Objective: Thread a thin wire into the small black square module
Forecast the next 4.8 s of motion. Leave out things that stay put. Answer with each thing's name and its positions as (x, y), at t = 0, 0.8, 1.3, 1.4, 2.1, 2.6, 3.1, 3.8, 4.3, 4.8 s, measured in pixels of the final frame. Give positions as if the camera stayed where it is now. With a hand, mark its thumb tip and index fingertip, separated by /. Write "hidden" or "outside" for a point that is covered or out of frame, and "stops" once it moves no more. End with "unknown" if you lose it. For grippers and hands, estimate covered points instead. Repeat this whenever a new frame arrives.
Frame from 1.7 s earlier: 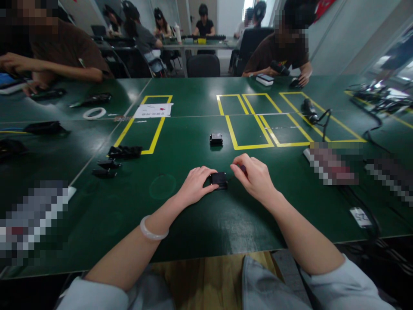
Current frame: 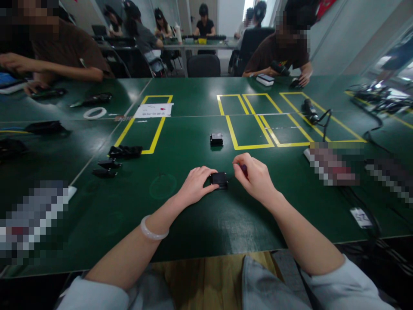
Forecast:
small screwdriver with dark red handle and thin shaft: (241, 169) (241, 167) (240, 164) (240, 164) (238, 164) (232, 160) stops
right hand: (236, 166)/(234, 166) (240, 162)/(238, 158) (239, 159)/(238, 156) (239, 159)/(238, 156) (233, 157)/(237, 160) (228, 150)/(231, 156) (231, 151)/(231, 153) (231, 152)/(229, 154) stops

